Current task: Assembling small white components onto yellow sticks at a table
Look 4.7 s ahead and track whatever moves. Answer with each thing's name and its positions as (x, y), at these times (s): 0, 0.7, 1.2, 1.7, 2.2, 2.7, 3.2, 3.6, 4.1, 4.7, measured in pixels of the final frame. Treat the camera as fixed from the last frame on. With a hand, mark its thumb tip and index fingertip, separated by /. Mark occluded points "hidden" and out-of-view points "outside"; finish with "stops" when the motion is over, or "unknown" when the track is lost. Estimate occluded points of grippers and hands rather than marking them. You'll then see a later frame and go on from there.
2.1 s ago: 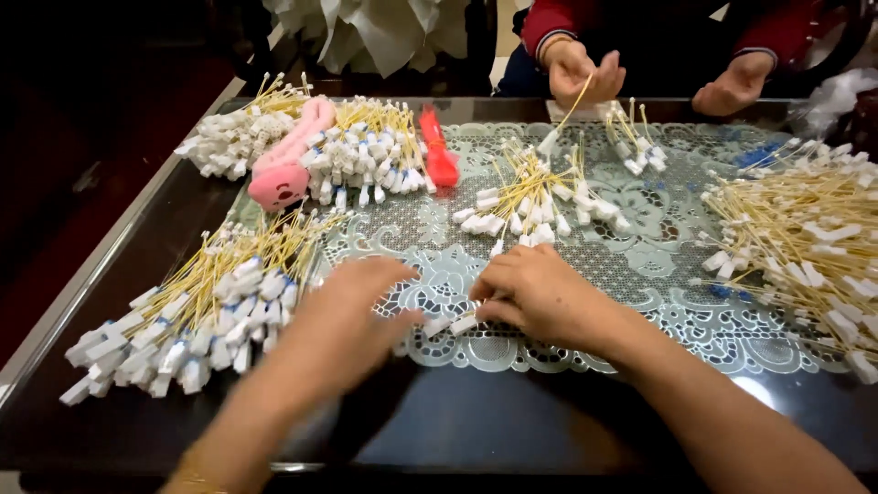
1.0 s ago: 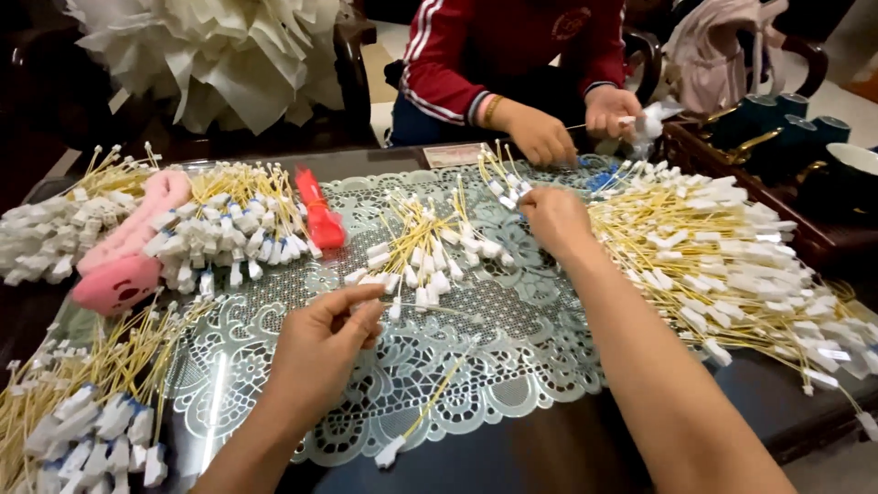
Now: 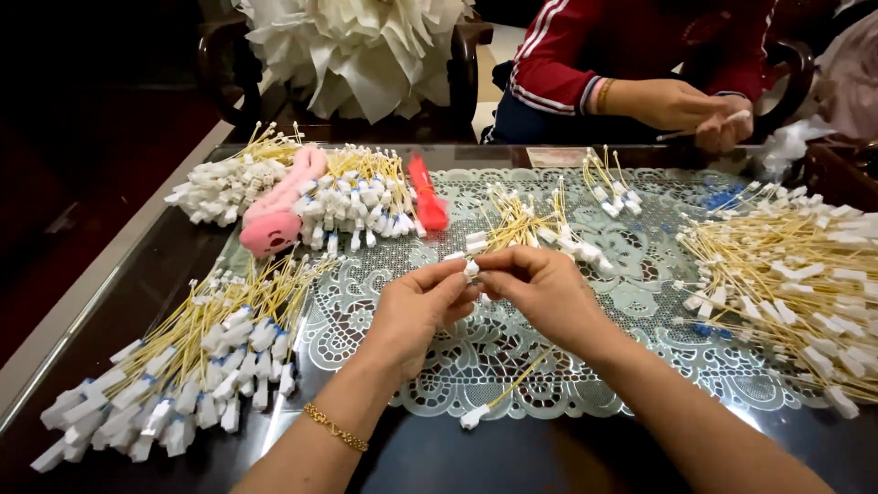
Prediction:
yellow stick with white connector: (473, 269) (476, 270) (475, 265) (469, 267) (473, 269) (468, 269) (466, 275) (466, 268) (244, 316) hidden
yellow stick with white connector: (508, 388) (508, 388) (508, 388) (508, 388) (508, 388) (508, 388) (508, 388) (508, 388) (490, 397) (462, 290)
small blue clip: (477, 280) (480, 262) (484, 257) (476, 262) (478, 261) (473, 263) (470, 271) (470, 266) hidden hidden
left hand: (463, 277)/(464, 263) (465, 275)/(468, 262) (460, 270)/(467, 259) (458, 271)/(464, 260) (463, 273)/(468, 261) (457, 273)/(464, 258) (459, 279)/(467, 261) (459, 272)/(465, 253) (232, 321)/(237, 311) (464, 302)/(477, 297)
right hand: (482, 278)/(475, 260) (476, 273)/(480, 257) (479, 264)/(485, 251) (478, 268)/(479, 256) (481, 264)/(479, 256) (478, 269)/(471, 259) (476, 276)/(467, 268) (474, 270)/(459, 266) (498, 432)/(488, 403) (535, 253)/(520, 250)

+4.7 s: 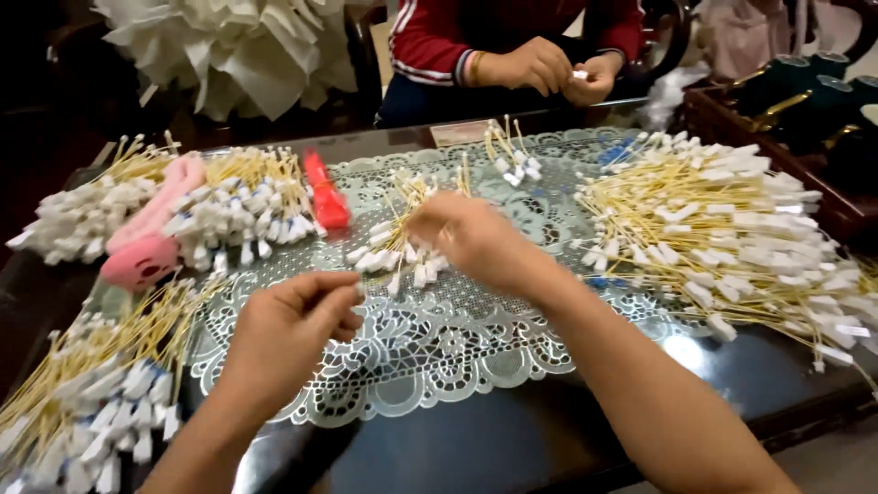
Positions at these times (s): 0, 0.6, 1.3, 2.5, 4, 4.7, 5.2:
yellow stick with white connector: (364, 285) (387, 275) (359, 271) (365, 278) (354, 284) (96, 368) hidden
left hand: (350, 301)/(366, 292) (359, 289)/(374, 282) (343, 286)/(351, 271) (359, 288)/(364, 272) (344, 287)/(357, 271) (75, 387)/(82, 363) (353, 252)/(356, 237)
right hand: (417, 237)/(404, 237) (541, 187)/(537, 198) (372, 268)/(363, 269) (376, 269)/(372, 265) (365, 286)/(354, 273) (438, 220)/(434, 217) (470, 210)/(465, 207)

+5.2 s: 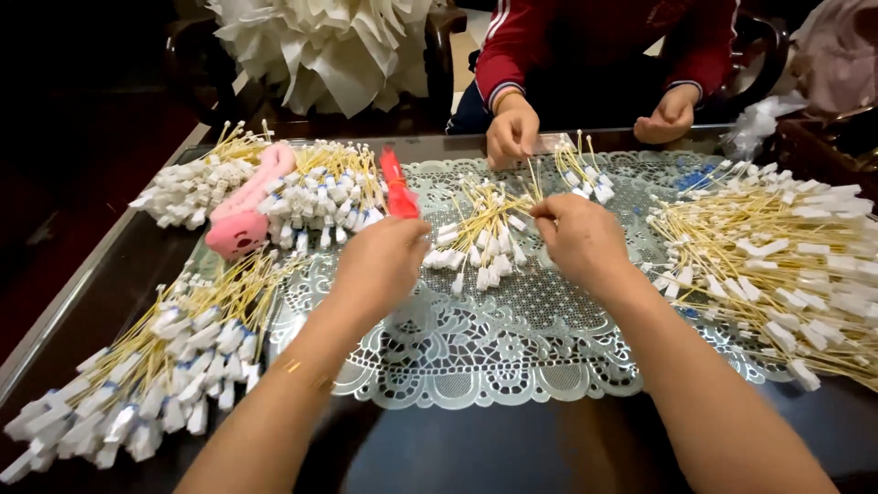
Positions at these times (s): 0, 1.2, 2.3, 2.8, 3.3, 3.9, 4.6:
yellow stick with white connector: hidden (441, 235) (451, 259) (454, 258) (450, 259) (451, 259) hidden
left hand: (423, 247)/(427, 233) (423, 249)/(441, 233) (450, 265)/(446, 249) (448, 266)/(448, 249) (443, 266)/(446, 250) (446, 264)/(447, 251) (304, 290)/(311, 267)
right hand: (539, 220)/(533, 216) (647, 206)/(651, 223) (465, 260)/(456, 246) (462, 258)/(464, 246) (463, 261)/(457, 249) (458, 266)/(453, 253) (588, 189)/(577, 177)

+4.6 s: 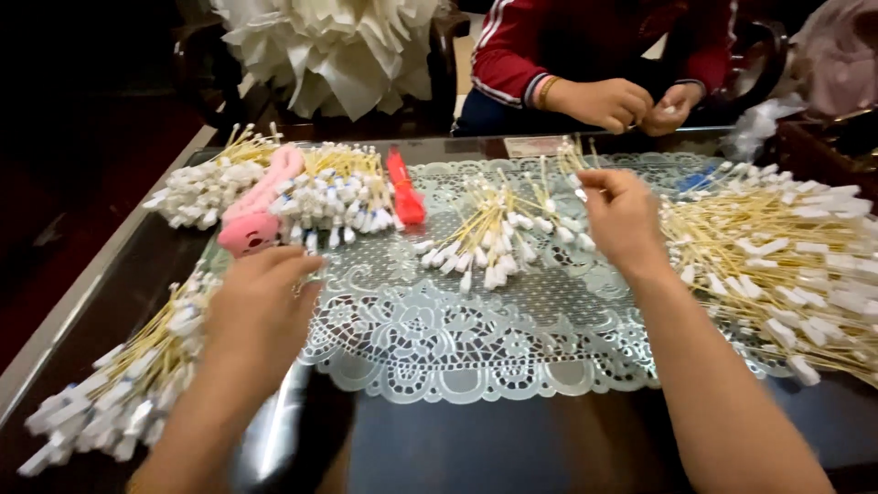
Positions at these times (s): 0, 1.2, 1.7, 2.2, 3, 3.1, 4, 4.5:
left hand: (313, 285)/(320, 263) (410, 233)/(421, 221) (417, 249)/(427, 232) (416, 253)/(430, 237) (420, 256)/(434, 241) (420, 254)/(434, 241) (412, 254)/(417, 233) (419, 249)/(424, 233)
right hand: (589, 188)/(579, 177) (702, 305)/(692, 309) (717, 301)/(696, 305) (714, 318)/(692, 305) (720, 314)/(673, 275) (696, 297)/(667, 281) (621, 295)/(618, 292) (602, 290)/(611, 291)

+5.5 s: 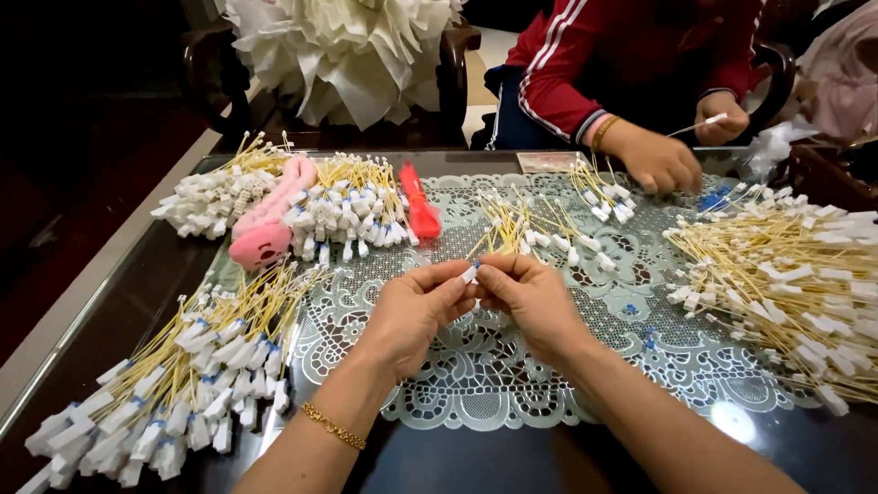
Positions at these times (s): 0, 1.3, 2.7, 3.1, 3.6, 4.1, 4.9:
yellow stick with white connector: hidden hidden (470, 268) (447, 261) (482, 252) (501, 271) (504, 278)
left hand: (465, 279)/(465, 265) (462, 276)/(465, 263) (445, 302)/(437, 278) (439, 281)/(432, 272) (465, 276)/(467, 255) (492, 284)/(484, 266) (489, 283)/(488, 273)
right hand: (477, 267)/(477, 263) (483, 276)/(474, 263) (590, 218)/(576, 209) (627, 248)/(622, 240) (619, 306)/(629, 308) (557, 265)/(548, 262) (524, 271)/(517, 265)

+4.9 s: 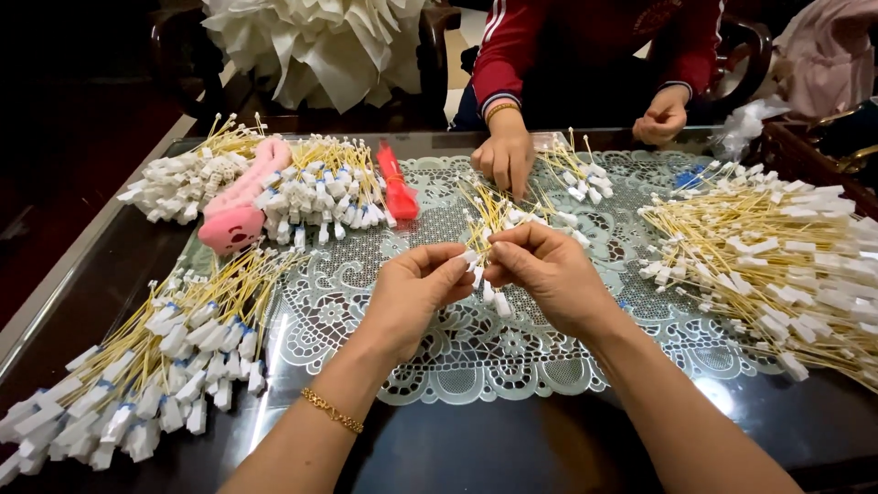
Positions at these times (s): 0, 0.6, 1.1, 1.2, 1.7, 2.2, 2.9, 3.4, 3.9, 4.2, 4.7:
yellow stick with white connector: hidden hidden hidden hidden hidden hidden (454, 277) (458, 274) (449, 243) (439, 203) (458, 257)
small blue clip: hidden (486, 252) (475, 248) (471, 245) (469, 246) (470, 243) hidden hidden hidden hidden hidden
left hand: (463, 260)/(463, 250) (477, 265)/(472, 252) (466, 258)/(464, 249) (460, 254)/(461, 244) (463, 255)/(461, 244) (473, 252)/(472, 239) (288, 316)/(284, 299) (466, 305)/(431, 287) (444, 251)/(443, 237) (433, 207)/(436, 196) (441, 260)/(438, 240)
right hand: (497, 247)/(491, 242) (492, 251)/(486, 244) (484, 255)/(476, 246) (481, 258)/(471, 245) (478, 258)/(469, 244) (483, 255)/(465, 246) (490, 269)/(484, 267) (517, 257)/(509, 249) (489, 263)/(478, 252) (492, 269)/(492, 258) (645, 294)/(637, 283)

